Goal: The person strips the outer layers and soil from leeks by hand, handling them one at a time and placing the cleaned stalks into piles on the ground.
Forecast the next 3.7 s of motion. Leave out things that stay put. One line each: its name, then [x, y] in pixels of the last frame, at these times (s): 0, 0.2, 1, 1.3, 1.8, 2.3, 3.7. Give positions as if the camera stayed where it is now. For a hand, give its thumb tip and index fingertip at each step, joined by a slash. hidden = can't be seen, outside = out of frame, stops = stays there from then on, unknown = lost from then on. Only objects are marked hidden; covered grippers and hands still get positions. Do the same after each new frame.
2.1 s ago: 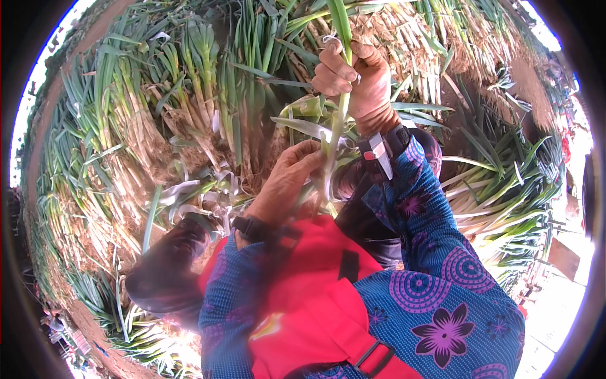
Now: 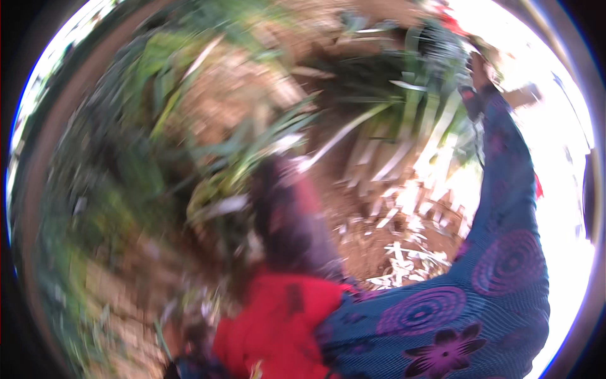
thick leek with broad green leaves: hidden hidden [123, 256] [119, 246] [93, 280] [144, 264] [116, 257]
left hand: [184, 321]/[174, 312] [140, 307]/[140, 300] [123, 301]/[121, 294] [122, 298]/[122, 291] [168, 252]/[175, 247] [207, 194]/[208, 188] [90, 265]/[90, 253]
right hand: [472, 53]/[467, 56] [297, 62]/[297, 65] [211, 258]/[215, 257] [189, 249]/[191, 250] [206, 247]/[207, 251] [330, 259]/[322, 254] [147, 219]/[149, 223]

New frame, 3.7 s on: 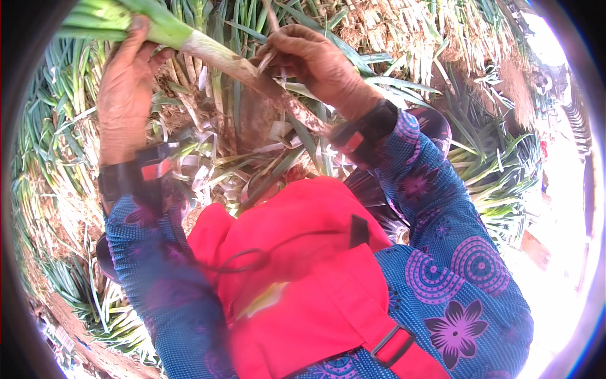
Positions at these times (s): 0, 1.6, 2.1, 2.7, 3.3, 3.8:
thick leek with broad green leaves: [189, 40] [216, 78] [246, 81] [251, 78] [219, 74] [185, 77]
left hand: [135, 25]/[145, 16] [225, 72]/[214, 70] [238, 84]/[231, 79] [224, 82]/[220, 69] [201, 75]/[206, 55] [179, 58]/[195, 41]
right hand: [278, 36]/[270, 41] [238, 87]/[230, 82] [246, 96]/[246, 94] [250, 106]/[237, 103] [244, 112]/[229, 108] [218, 102]/[212, 113]

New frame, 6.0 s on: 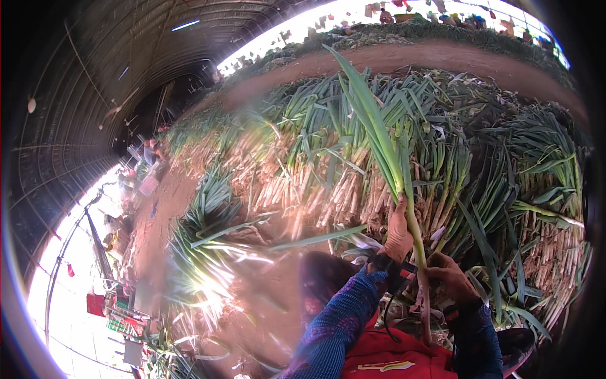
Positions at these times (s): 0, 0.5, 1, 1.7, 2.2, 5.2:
thick leek with broad green leaves: [409, 208] [415, 222] [418, 227] [440, 234] [429, 225] [388, 215]
pale strip of leek skin: hidden hidden hidden [453, 267] [472, 279] [512, 276]
left hand: [399, 193]/[408, 199] [406, 203]/[413, 206] [411, 199]/[417, 202] [436, 202]/[437, 201] [414, 186]/[408, 184] [376, 192]/[370, 180]
right hand: [428, 271]/[427, 268] [431, 284]/[424, 278] [431, 264]/[428, 256] [457, 267]/[455, 262] [499, 263]/[495, 266] [545, 272]/[546, 264]

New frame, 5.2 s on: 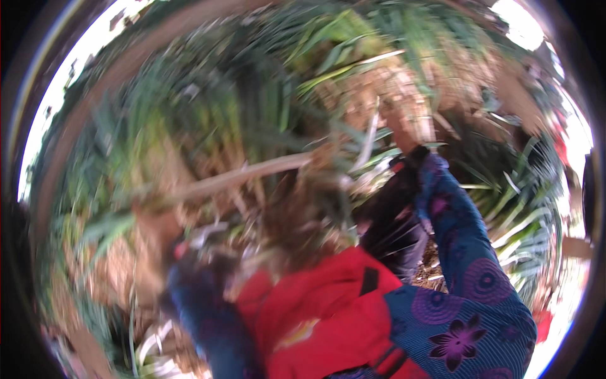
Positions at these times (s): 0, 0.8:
thick leek with broad green leaves: [194, 191] [199, 168]
left hand: [168, 182]/[154, 178] [164, 167]/[174, 156]
right hand: [406, 110]/[401, 103] [293, 200]/[288, 188]

